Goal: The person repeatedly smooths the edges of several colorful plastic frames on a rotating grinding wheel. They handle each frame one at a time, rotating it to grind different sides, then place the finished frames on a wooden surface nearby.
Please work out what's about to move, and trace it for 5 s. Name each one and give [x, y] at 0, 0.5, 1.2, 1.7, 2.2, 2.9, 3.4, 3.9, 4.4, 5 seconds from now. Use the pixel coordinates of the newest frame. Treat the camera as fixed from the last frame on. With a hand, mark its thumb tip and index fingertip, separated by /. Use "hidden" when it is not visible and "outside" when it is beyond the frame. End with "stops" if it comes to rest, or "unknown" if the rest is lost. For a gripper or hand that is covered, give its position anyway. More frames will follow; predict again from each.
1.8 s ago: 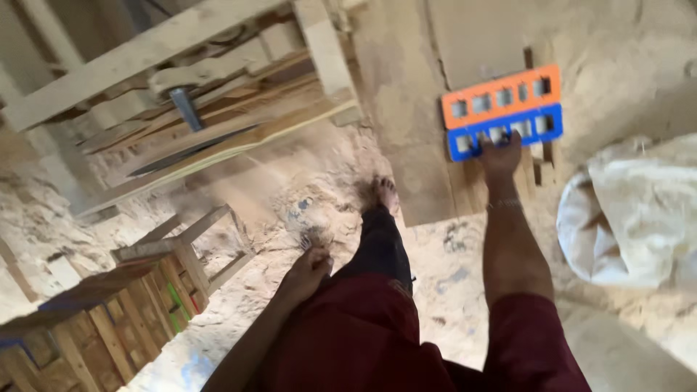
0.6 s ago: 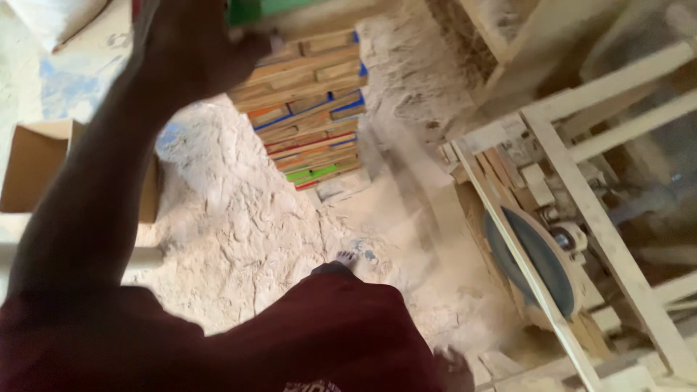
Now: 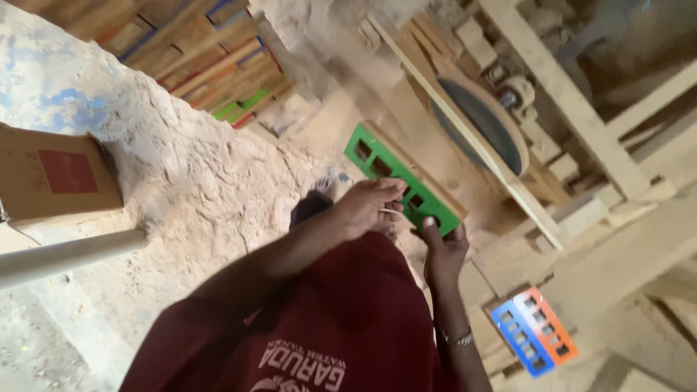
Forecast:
green slotted frame: [405, 181] [422, 151] [445, 146] [515, 207] [437, 225] [436, 185] [473, 226] [447, 171] [442, 132] [501, 223]
left hand: [391, 191]/[397, 192] [395, 135]/[389, 136] [423, 130]/[417, 128] [494, 190]/[480, 188] [431, 216]/[440, 208] [447, 160]/[438, 170] [484, 205]/[470, 207] [425, 143]/[428, 138] [419, 114]/[420, 111] [485, 206]/[482, 198]
right hand: [429, 217]/[437, 205] [453, 195]/[442, 184] [486, 186]/[467, 178] [559, 252]/[533, 241] [467, 221]/[476, 227] [471, 173]/[446, 173] [505, 216]/[482, 213] [480, 199]/[474, 199] [478, 171]/[455, 171] [546, 268]/[517, 262]

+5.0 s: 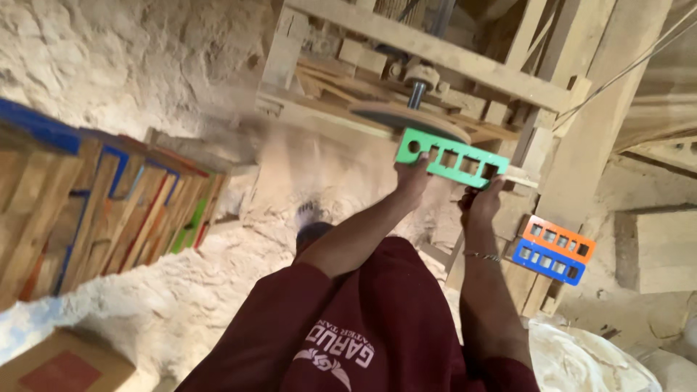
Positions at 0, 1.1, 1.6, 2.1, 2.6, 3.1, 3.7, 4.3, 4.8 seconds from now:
green slotted frame: [451, 159] [386, 171] [438, 187] [409, 183] [416, 153] [397, 171] [425, 157] [408, 189] [385, 181]
left hand: [429, 153]/[423, 148] [384, 146]/[382, 159] [440, 160]/[434, 171] [381, 169]/[386, 165] [383, 131]/[392, 139] [388, 143]/[393, 131] [396, 143]/[398, 143] [408, 157]/[409, 155] [350, 199]/[346, 196]
right hand: [508, 173]/[483, 182] [407, 143]/[386, 152] [466, 158]/[442, 162] [447, 185]/[450, 183] [468, 168]/[449, 175] [422, 211]/[402, 207] [470, 172]/[461, 176] [427, 222]/[427, 216] [427, 166]/[412, 164]

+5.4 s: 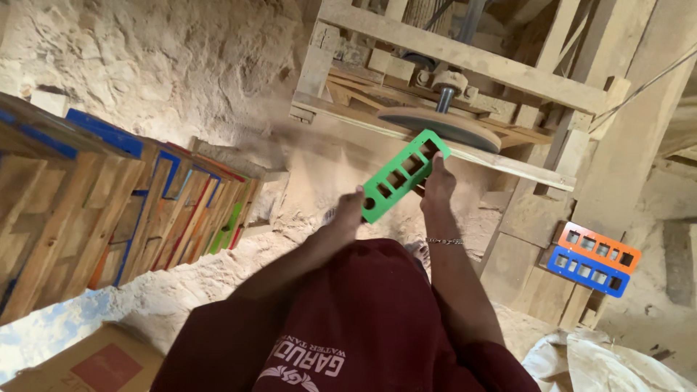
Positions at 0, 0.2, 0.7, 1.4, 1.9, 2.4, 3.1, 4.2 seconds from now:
green slotted frame: [402, 175] [389, 163] [405, 179] [417, 208] [445, 172] [418, 186] [413, 220] [387, 179]
left hand: [360, 189]/[367, 202] [347, 159]/[353, 168] [365, 189]/[367, 201] [387, 181]/[382, 172] [415, 151]/[414, 159] [409, 146]/[404, 156] [411, 189]/[411, 169] [355, 188]/[358, 190]
right hand: [439, 155]/[426, 164] [434, 156]/[420, 164] [442, 149]/[432, 165] [469, 215]/[453, 218] [482, 175]/[497, 182] [447, 206]/[434, 213] [427, 225]/[448, 209] [425, 152]/[432, 165]

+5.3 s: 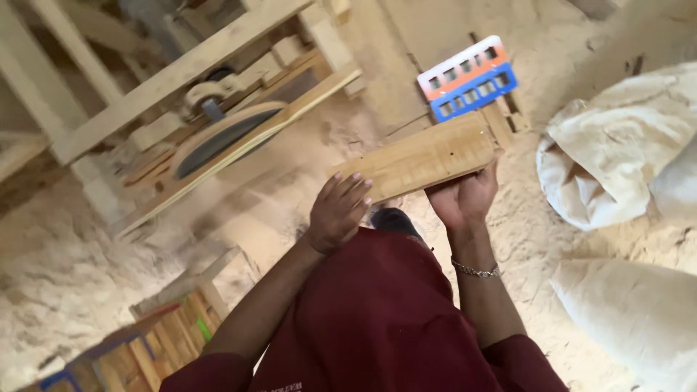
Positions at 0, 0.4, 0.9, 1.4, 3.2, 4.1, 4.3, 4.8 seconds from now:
green slotted frame: [414, 160] [495, 134] [510, 84] [505, 74] [455, 123] stops
blue slotted frame with white patch: hidden hidden hidden hidden hidden [241, 207] [209, 191] [224, 182]
left hand: [360, 212]/[366, 203] [408, 179]/[414, 160] [352, 258]/[339, 252] [388, 229]/[377, 224] unknown
right hand: [490, 152]/[455, 133] [528, 153]/[498, 151] [464, 130]/[469, 122] [457, 125]/[464, 115] [315, 264]/[295, 240] [271, 183]/[270, 199] [231, 166]/[236, 183] [243, 155]/[248, 174]

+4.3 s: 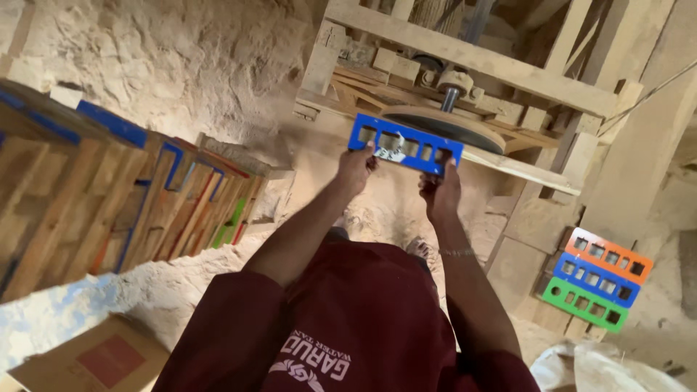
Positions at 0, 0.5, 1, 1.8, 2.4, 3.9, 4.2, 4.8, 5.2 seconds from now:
blue slotted frame with white patch: [405, 145] [418, 151] [516, 181] [441, 205] [450, 198] [417, 148] [460, 166] [528, 224] [472, 240]
left hand: [372, 142]/[371, 147] [388, 149]/[389, 151] [486, 174]/[485, 180] [437, 193]/[438, 186] [446, 176]/[444, 185] [394, 143]/[394, 143] [435, 164]/[429, 159] [481, 219]/[472, 219] [468, 220]/[470, 208]
right hand: [457, 158]/[437, 167] [469, 160]/[450, 172] [576, 193]/[547, 204] [463, 182]/[443, 184] [475, 175]/[451, 183] [471, 162]/[452, 175] [519, 179]/[496, 190] [584, 236]/[580, 237] [496, 220]/[489, 214]

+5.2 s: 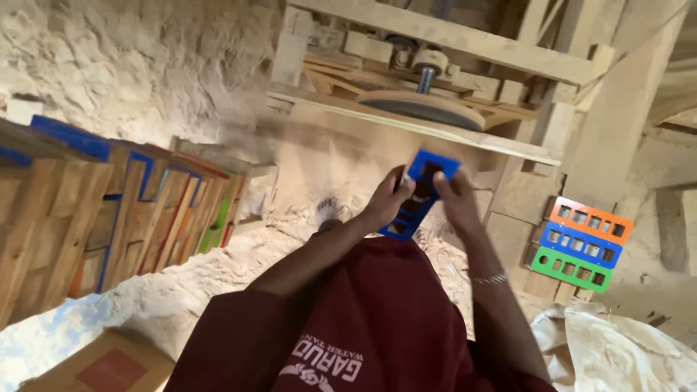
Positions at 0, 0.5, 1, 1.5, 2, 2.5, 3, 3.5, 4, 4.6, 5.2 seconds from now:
blue slotted frame with white patch: [418, 196] [385, 150] [451, 163] [428, 191] [429, 136] [406, 153] [429, 167] [440, 142] [415, 172] [382, 164] [368, 136]
left hand: [414, 176]/[417, 164] [382, 125]/[387, 135] [449, 136]/[444, 145] [408, 167]/[414, 162] [395, 115]/[405, 119] [394, 127]/[396, 126] [404, 158]/[403, 143] [411, 127]/[414, 132] [414, 144]/[408, 138] [348, 184]/[340, 180] [329, 139]/[332, 144]
right hand: [437, 172]/[433, 168] [404, 129]/[383, 143] [472, 143]/[449, 157] [452, 183]/[452, 180] [481, 144]/[457, 156] [433, 203]/[404, 202] [475, 188]/[466, 179] [482, 156]/[469, 159] [435, 208]/[446, 200] [423, 140]/[415, 145] [416, 126]/[401, 142]

